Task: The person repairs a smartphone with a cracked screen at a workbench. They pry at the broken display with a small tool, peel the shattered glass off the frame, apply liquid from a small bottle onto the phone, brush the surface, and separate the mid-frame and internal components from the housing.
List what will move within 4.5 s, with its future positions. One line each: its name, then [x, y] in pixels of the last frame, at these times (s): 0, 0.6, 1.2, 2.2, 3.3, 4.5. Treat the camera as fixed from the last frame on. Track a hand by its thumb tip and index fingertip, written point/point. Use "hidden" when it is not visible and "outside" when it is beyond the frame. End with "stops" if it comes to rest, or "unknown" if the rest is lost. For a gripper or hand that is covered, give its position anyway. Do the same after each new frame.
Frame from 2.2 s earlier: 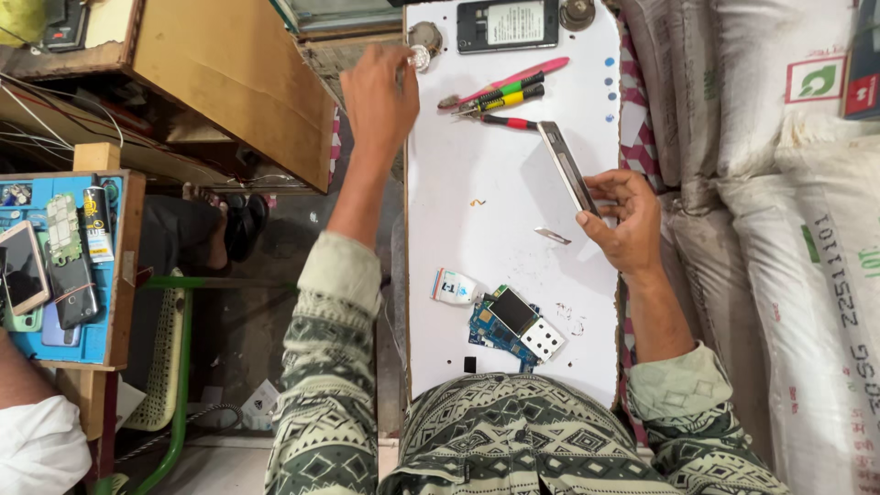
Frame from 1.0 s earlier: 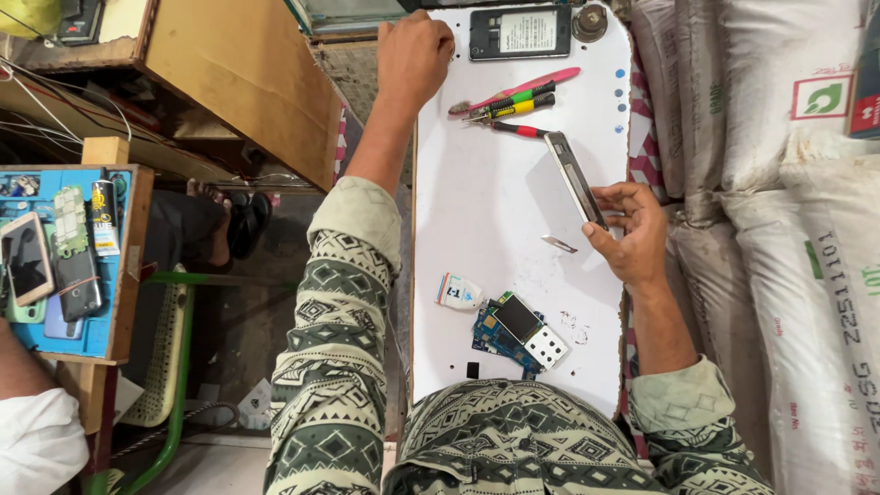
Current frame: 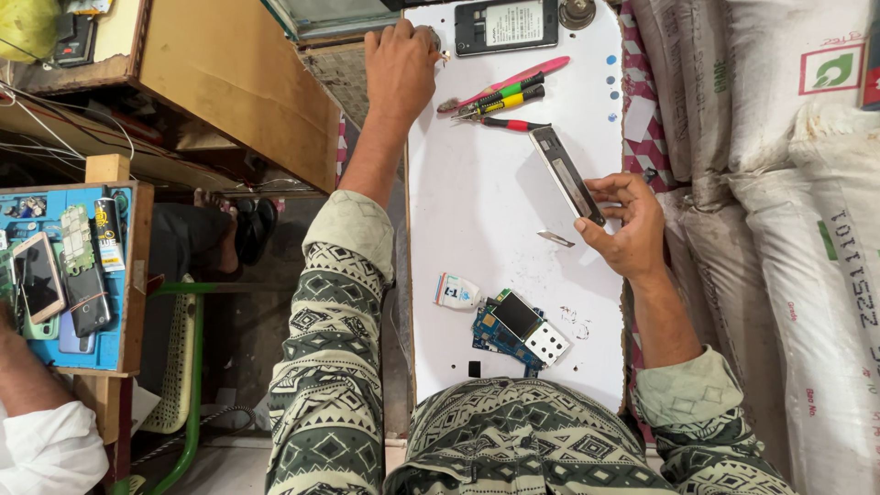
white smartphone with exposed black frame: [567, 176] [566, 178] [564, 179] [566, 176] [577, 152] [424, 318]
left hand: [443, 44]/[433, 36] [455, 51]/[447, 42] [445, 56]/[442, 53] [490, 38]/[482, 30] [486, 318]/[461, 269] [392, 309]/[425, 276]
right hand: [577, 222]/[601, 184] [574, 222]/[598, 185] [573, 223]/[597, 185] [578, 222]/[602, 186] [599, 194]/[621, 164] [513, 260]/[481, 245]

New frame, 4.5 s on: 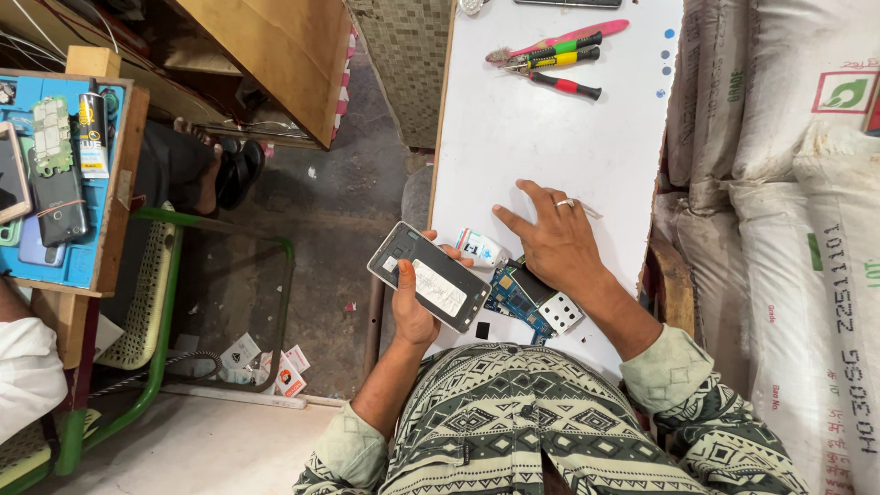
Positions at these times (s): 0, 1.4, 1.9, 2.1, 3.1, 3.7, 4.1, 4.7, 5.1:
white smartphone with exposed black frame: [429, 276] [407, 271] [413, 271] [414, 271] [445, 278] [435, 279] [436, 275] [448, 296] [453, 297]
stack of blue circuit board and keypad phone board: [531, 301] [531, 301] [531, 301] [531, 301] [531, 301] [531, 294] [541, 303] [588, 116] [593, 102]
thin metal blade: [591, 210] [584, 208] [576, 212] [575, 212] [576, 227] stops
left hand: [400, 261]/[434, 234] [379, 256]/[409, 232] [385, 256]/[414, 231] [386, 257]/[418, 231] [454, 278]/[472, 241] [452, 272]/[460, 247] [443, 258]/[451, 231] [468, 280]/[476, 261] [468, 278]/[480, 259]
right hand: [527, 229]/[498, 210] [586, 226]/[587, 205] [590, 219]/[587, 208] [587, 220]/[591, 215] [546, 286]/[566, 252] [536, 330]/[536, 258] [538, 332]/[547, 272] [573, 111]/[600, 79] [587, 115]/[639, 59]

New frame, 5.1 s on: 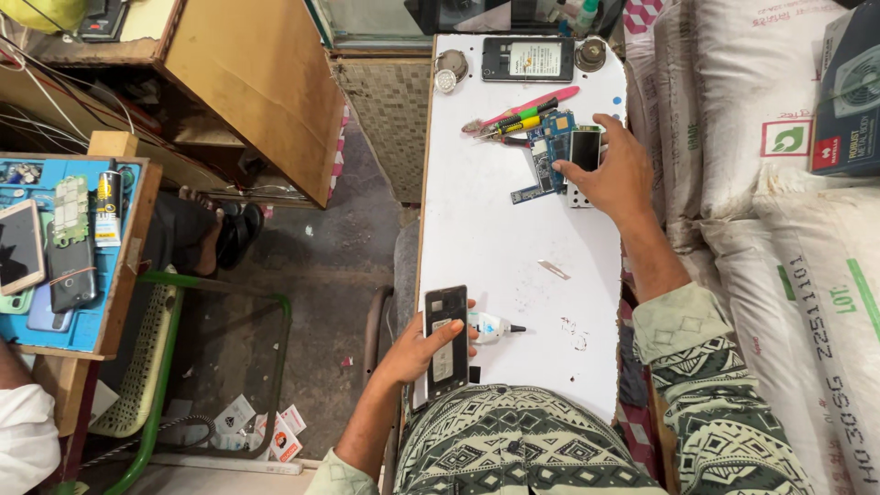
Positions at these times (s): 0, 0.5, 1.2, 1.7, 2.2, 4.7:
pink toothbrush: [521, 109] [521, 109] [521, 95] [529, 232] [521, 270] hidden
stack of blue circuit board and keypad phone board: [561, 158] [547, 183] [551, 190] stops
left hand: [459, 324]/[470, 305] [460, 319]/[470, 304] [462, 324]/[473, 307] [451, 329]/[467, 306] [438, 318]/[458, 296] [406, 267]/[416, 262]
right hand: [558, 169]/[597, 121] [531, 204]/[550, 158] [560, 88]/[558, 84] [572, 252]/[563, 226] [557, 297]/[544, 275] outside

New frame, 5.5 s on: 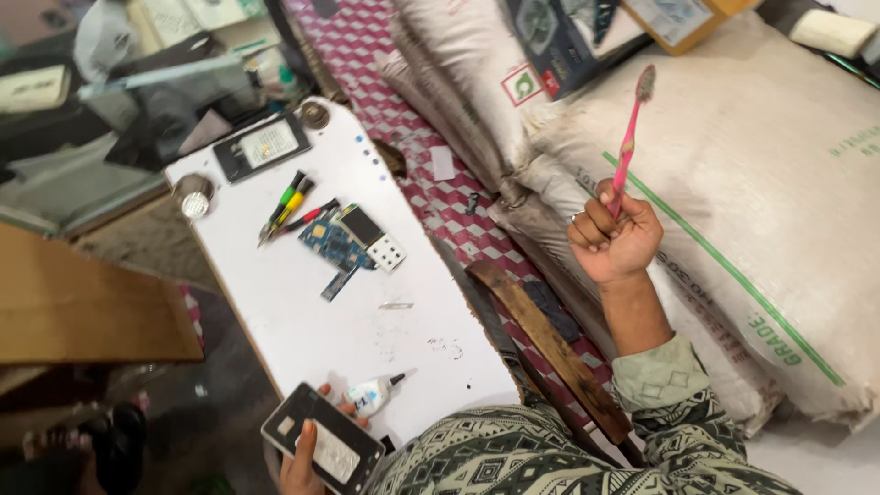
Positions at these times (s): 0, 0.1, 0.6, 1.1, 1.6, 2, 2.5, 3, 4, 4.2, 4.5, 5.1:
white smartphone with exposed black frame: [323, 439] [328, 442] [318, 447] [294, 456] [290, 459] [287, 467] [299, 395] [312, 361] [310, 360] [319, 347] [327, 342] [327, 354]
pink toothbrush: [628, 144] [613, 147] [410, 315] [365, 313] [334, 316] [451, 311] [500, 307] [365, 311] [375, 317] [375, 317] [375, 317] [347, 324]
small white glue bottle: [369, 396] [369, 396] [369, 396] [369, 396] [369, 396] [369, 396] [369, 396] [369, 396] [294, 273] [273, 274] [274, 260] [275, 260]
left hand: [309, 418]/[321, 396] [317, 417]/[328, 394] [289, 443]/[306, 391] [259, 457]/[274, 406] [256, 464]/[267, 414] [253, 468]/[265, 418] [279, 403]/[284, 349] [258, 371]/[304, 308] [260, 363]/[297, 306] [269, 355]/[306, 303] [275, 349]/[317, 301] [298, 342]/[315, 310]
right hand: [627, 195]/[611, 204] [617, 197]/[598, 204] [456, 319]/[429, 302] [403, 320]/[369, 309] [373, 326]/[340, 313] [494, 318]/[458, 307] [530, 313]/[508, 298] [407, 343]/[387, 332] [323, 280]/[317, 253] [299, 281]/[291, 255] [301, 272]/[292, 242] [392, 323]/[384, 310]

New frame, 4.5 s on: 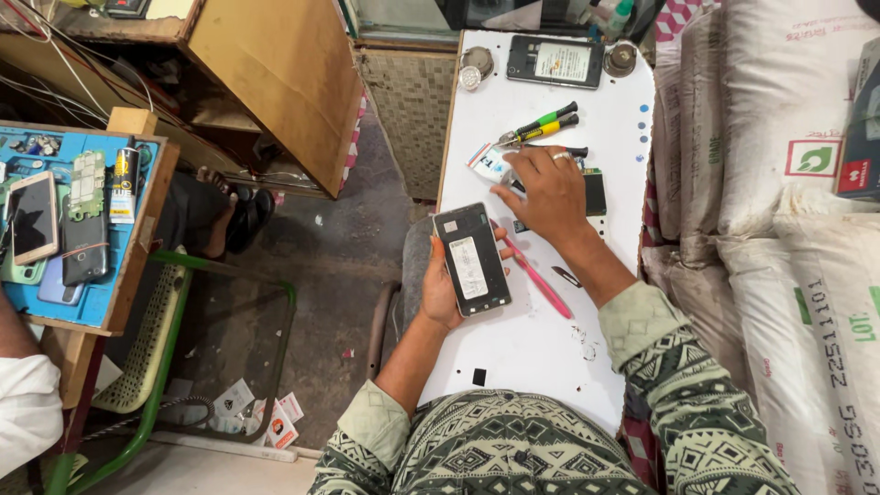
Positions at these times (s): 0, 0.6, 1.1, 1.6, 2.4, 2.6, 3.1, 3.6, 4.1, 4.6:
white smartphone with exposed black frame: [472, 260] [462, 269] [447, 265] [467, 266] [487, 284] [482, 275] [485, 276] [485, 278] [518, 256] [521, 253]
pink toothbrush: [533, 272] [522, 261] [587, 84] [587, 103] stops
left hand: [432, 235]/[486, 221] [451, 243]/[475, 227] [425, 245]/[480, 219] [439, 241]/[496, 226] [469, 270]/[502, 244] [458, 262]/[492, 238] [465, 280]/[497, 238] [470, 296]/[489, 227] [492, 260]/[480, 219] [494, 260]/[481, 217]
right hand: [495, 189]/[508, 160] [534, 285]/[536, 269] [598, 92]/[591, 76] [590, 147]/[602, 115] [504, 280]/[507, 238] [495, 334]/[498, 287] [490, 343]/[491, 297] [484, 345]/[493, 292] [551, 308]/[541, 272] [556, 302]/[542, 268]

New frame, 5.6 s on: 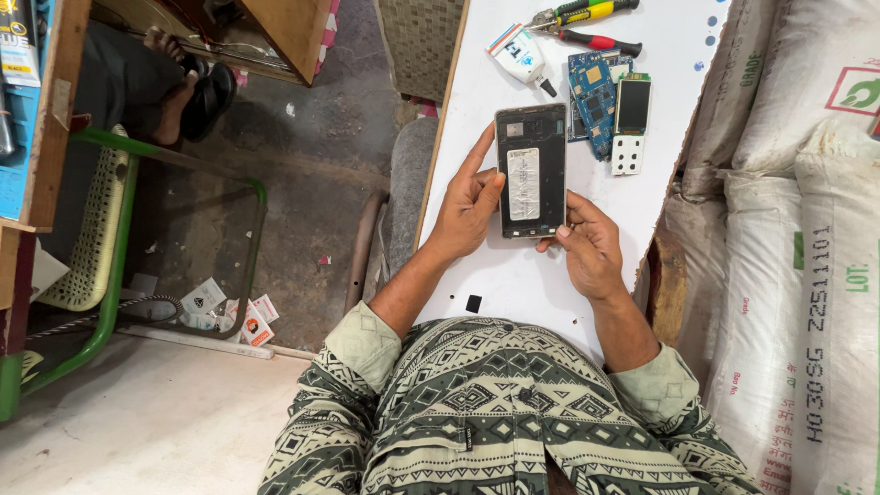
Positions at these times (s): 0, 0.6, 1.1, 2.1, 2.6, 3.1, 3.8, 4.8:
white smartphone with exposed black frame: [531, 172] [531, 173] [529, 173] [485, 188] [485, 185] [523, 167] [529, 155] [530, 165]
thin metal blade: hidden hidden hidden [580, 204] [568, 204] [566, 200] [596, 189] [539, 227]
left hand: [504, 177]/[490, 124] [507, 181]/[491, 125] [508, 185]/[499, 128] [442, 169]/[515, 168] [442, 164]/[514, 168] [470, 133]/[548, 139] [496, 123]/[558, 122] [493, 142]/[561, 149]
right hand: [562, 228]/[551, 190] [563, 225]/[558, 178] [563, 223]/[553, 176] [571, 208]/[575, 195] [568, 212]/[562, 202] [566, 207]/[561, 193] [591, 179]/[591, 168] [540, 229]/[544, 219]

